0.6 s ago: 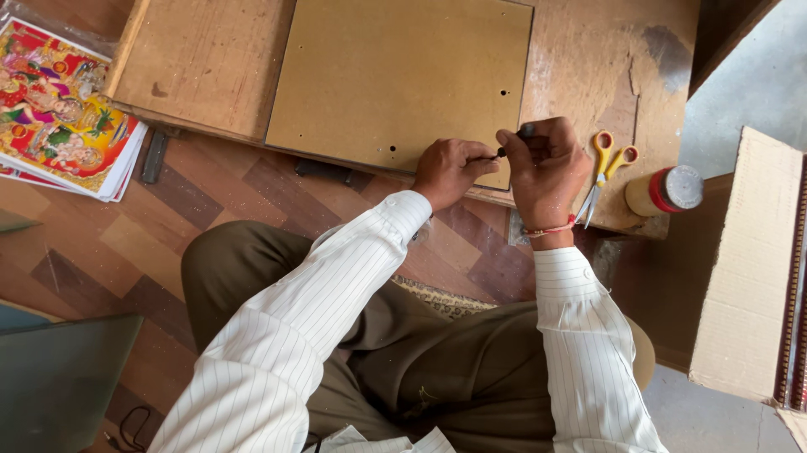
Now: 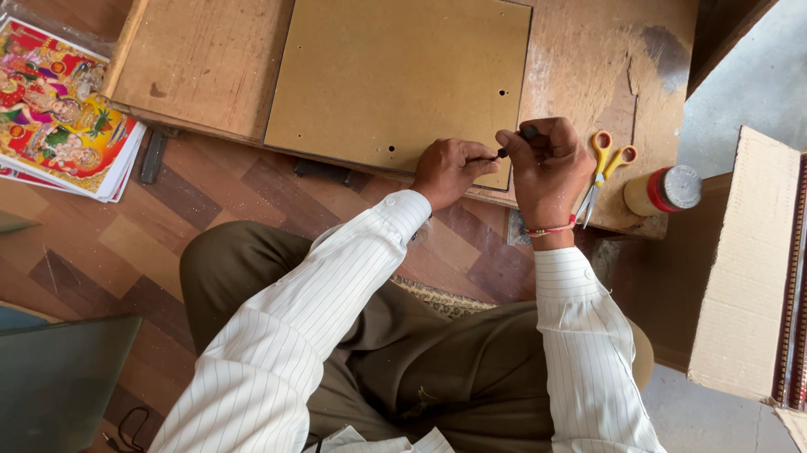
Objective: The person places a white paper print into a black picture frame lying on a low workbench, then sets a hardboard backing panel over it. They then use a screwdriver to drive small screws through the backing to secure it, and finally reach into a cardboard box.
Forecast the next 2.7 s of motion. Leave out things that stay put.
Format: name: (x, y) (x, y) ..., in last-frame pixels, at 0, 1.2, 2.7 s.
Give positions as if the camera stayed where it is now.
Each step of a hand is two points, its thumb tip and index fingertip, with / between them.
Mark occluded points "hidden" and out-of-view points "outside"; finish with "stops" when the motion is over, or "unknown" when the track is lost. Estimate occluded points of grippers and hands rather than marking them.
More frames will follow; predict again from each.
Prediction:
small black-handled screwdriver: (513, 143) (511, 142) (539, 172)
left hand: (498, 166)/(494, 159) (498, 165)/(494, 157) (373, 123)/(366, 93)
right hand: (505, 134)/(522, 133) (515, 135)/(518, 123) (525, 165)/(526, 166)

